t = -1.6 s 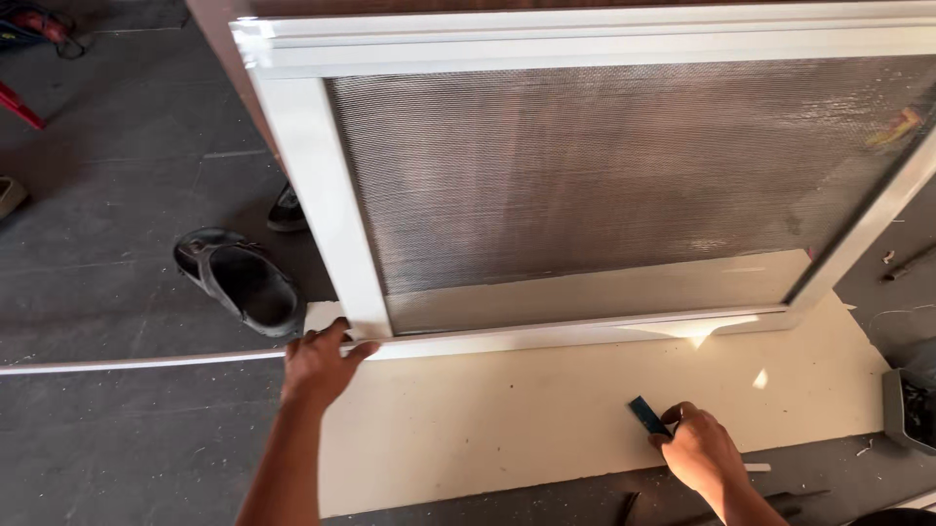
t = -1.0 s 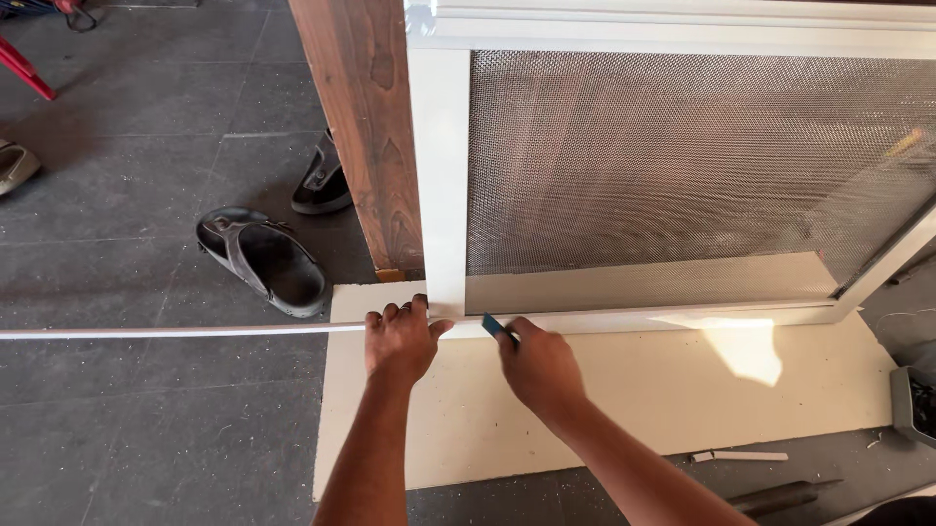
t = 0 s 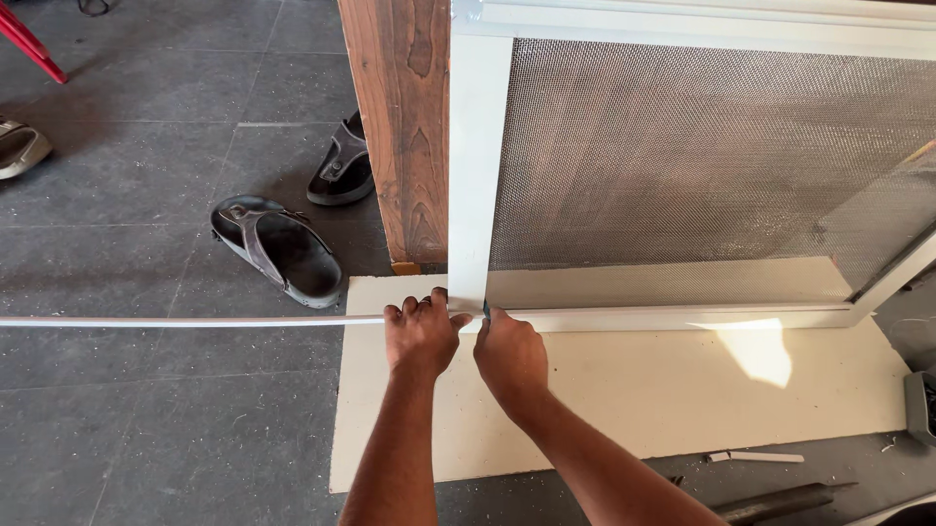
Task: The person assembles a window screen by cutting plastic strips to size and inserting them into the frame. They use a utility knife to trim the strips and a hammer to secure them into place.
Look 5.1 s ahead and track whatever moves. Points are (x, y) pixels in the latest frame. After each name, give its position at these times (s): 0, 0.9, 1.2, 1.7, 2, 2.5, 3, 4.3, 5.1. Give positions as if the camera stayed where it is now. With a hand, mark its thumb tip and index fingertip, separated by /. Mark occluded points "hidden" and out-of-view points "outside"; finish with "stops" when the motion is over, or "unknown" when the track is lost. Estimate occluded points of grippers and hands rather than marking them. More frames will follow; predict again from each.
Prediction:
blue cutting blade: (486, 313) (651, 393) (646, 386) (601, 403) (597, 411) (597, 408) (598, 410) (589, 410) (594, 402)
long white plastic strip: (373, 320) (446, 365) (508, 410) (530, 422) (529, 425) (525, 425) (529, 424) (532, 426) (538, 434)
left hand: (466, 316)/(436, 309) (492, 366)/(471, 364) (577, 407)/(554, 405) (614, 408)/(594, 414) (615, 408)/(595, 414) stops
right hand: (486, 324)/(491, 321) (704, 426)/(694, 416) (708, 416)/(701, 412) (665, 427)/(665, 417) (655, 434)/(657, 423) (649, 441)/(646, 423) (650, 434)/(648, 419) (651, 439)/(642, 419) (660, 454)/(662, 439)

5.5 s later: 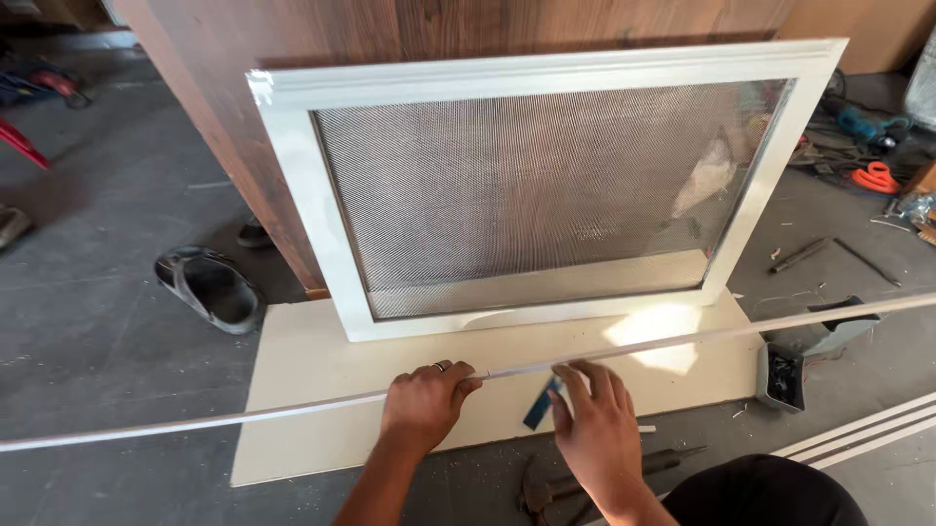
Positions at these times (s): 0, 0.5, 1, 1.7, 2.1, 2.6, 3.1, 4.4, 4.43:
long white plastic strip: (439, 384) (412, 412) (257, 359) outside (220, 408) (333, 411) (389, 399) stops
short white plastic strip: hidden hidden hidden (184, 524) (544, 326) (574, 351) (579, 347) (592, 331) (591, 329)
left hand: (477, 380)/(462, 381) (465, 408)/(456, 398) (404, 322)/(394, 299) (717, 269)/(694, 239) (458, 405)/(435, 316) (409, 403)/(393, 392) (418, 399)/(411, 385) (469, 386)/(458, 374) (469, 386)/(459, 374)
right hand: (555, 394)/(562, 367) (499, 412)/(506, 392) (478, 347)/(492, 311) (435, 358)/(430, 287) (646, 290)/(635, 299) (704, 312)/(695, 315) (689, 313)/(683, 317) (547, 396)/(538, 383) (545, 395)/(540, 383)

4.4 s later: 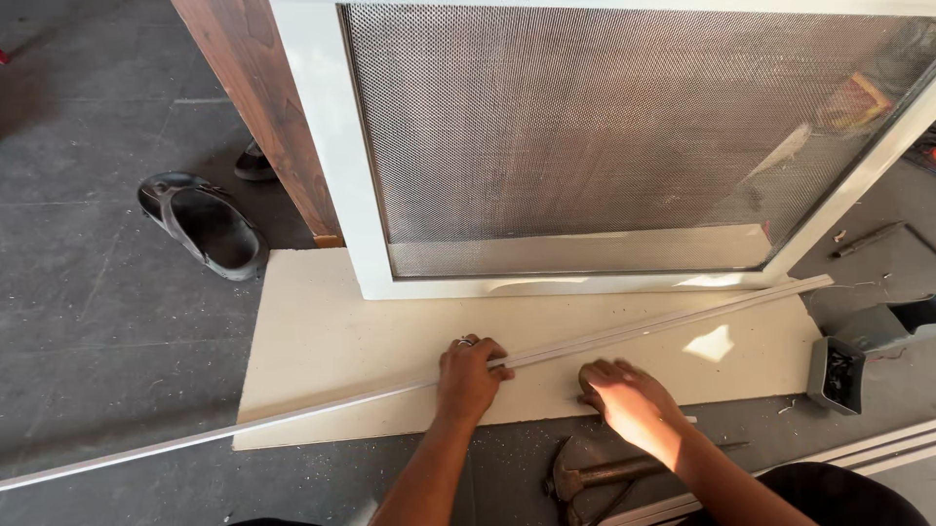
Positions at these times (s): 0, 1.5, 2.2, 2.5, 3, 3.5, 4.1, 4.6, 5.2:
blue cutting blade: hidden (516, 361) (508, 353) (514, 358) (516, 367) (538, 365) (514, 358) stops
left hand: (509, 372)/(498, 356) (502, 371)/(498, 359) (498, 369)/(495, 361) (499, 368)/(495, 360) (500, 369)/(497, 362) (503, 371)/(498, 357) (498, 360)/(491, 356) stops
right hand: (593, 388)/(588, 374) (516, 379)/(519, 360) (512, 378)/(513, 363) (515, 382)/(515, 362) (516, 388)/(515, 361) (543, 387)/(550, 379) (520, 385)/(526, 353) (517, 396)/(523, 356) (512, 389)/(519, 349)

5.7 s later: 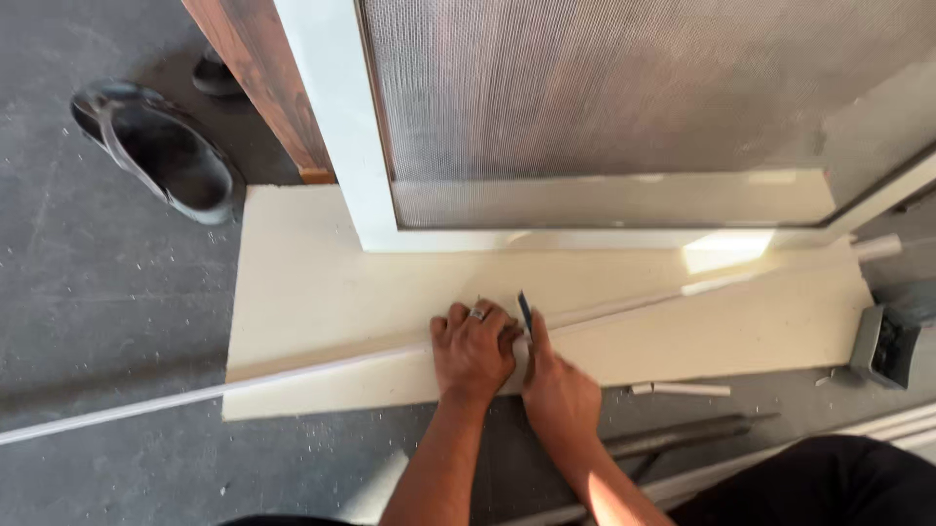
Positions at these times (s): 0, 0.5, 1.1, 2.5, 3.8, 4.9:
blue cutting blade: (525, 311) (530, 328) (529, 343) outside stops
long white plastic strip: (421, 349) (421, 350) (418, 354) (301, 375) (208, 324) (208, 324)
short white plastic strip: (702, 291) (709, 291) (710, 304) (774, 336) stops
short white plastic strip: hidden hidden hidden hidden outside (614, 317)
left hand: (511, 332)/(506, 329) (509, 334)/(507, 332) (510, 335)/(505, 333) (590, 466)/(582, 434) (494, 447)/(475, 378) (360, 330)/(351, 307)
right hand: (533, 366)/(542, 319) (535, 366)/(542, 320) (538, 389)/(546, 336) (747, 434)/(732, 369) (579, 460)/(583, 418) (795, 316)/(802, 291)

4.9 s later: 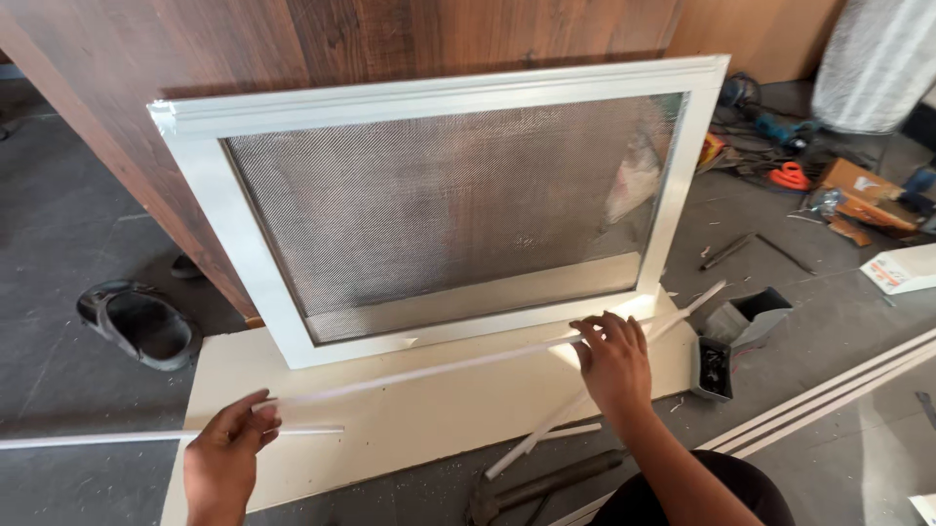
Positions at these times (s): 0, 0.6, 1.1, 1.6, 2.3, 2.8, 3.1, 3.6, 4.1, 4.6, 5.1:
short white plastic strip: (453, 367) (480, 341) (502, 307) (485, 305) (479, 294) (478, 290) (473, 286) (465, 286) (463, 301) stops
left hand: (269, 410)/(266, 397) (273, 391)/(280, 376) (292, 367)/(271, 357) (312, 352)/(267, 357) (305, 357)/(277, 356) (309, 361)/(269, 359) (308, 353)/(264, 358) (312, 353)/(265, 364) (309, 351)/(265, 362) (358, 355)/(327, 339) (406, 339)/(412, 330)
right hand: (580, 342)/(578, 324) (636, 298)/(621, 299) (609, 280)/(604, 287) (607, 290)/(601, 295) (603, 280)/(585, 291) (597, 278)/(584, 303) (547, 286)/(550, 274) (523, 301)/(514, 290) (523, 312)/(513, 299) (514, 309)/(513, 298) (533, 316)/(520, 304)

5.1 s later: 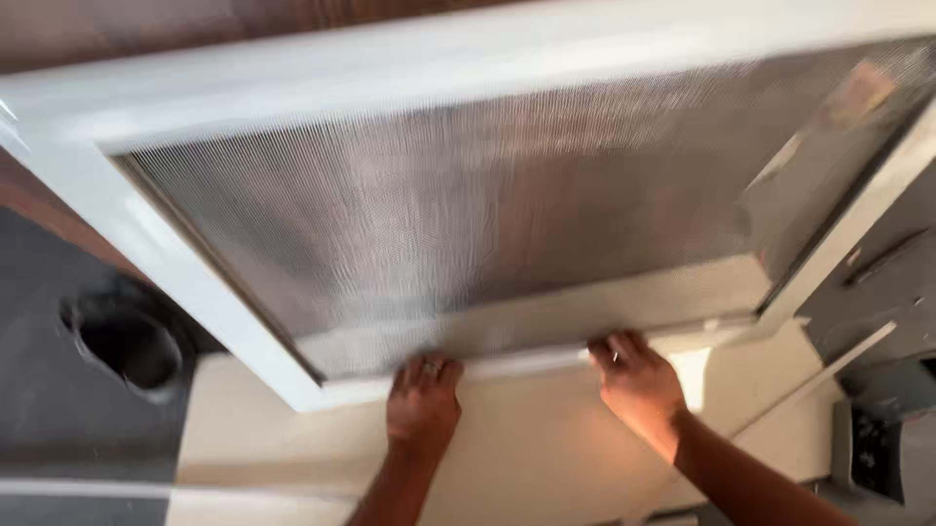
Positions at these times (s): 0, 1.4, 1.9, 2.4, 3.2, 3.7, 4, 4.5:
white-framed mesh window screen: (534, 226) (534, 226) (534, 226) (534, 226) (582, 352) (372, 2) (500, 226) (461, 276)
short white plastic strip: (534, 355) (539, 366) (549, 368) (542, 374) (559, 496) hidden hidden hidden
left hand: (444, 382)/(452, 371) (435, 389)/(440, 376) (369, 421)/(364, 384) (374, 460)/(364, 407) (423, 500)/(395, 461) (466, 484)/(468, 444) (192, 459)/(168, 438) (226, 377)/(190, 384)
right hand: (611, 367)/(596, 351) (740, 378)/(734, 347) (722, 379)/(723, 338) (705, 395)/(717, 352) (536, 231)/(606, 140) unknown

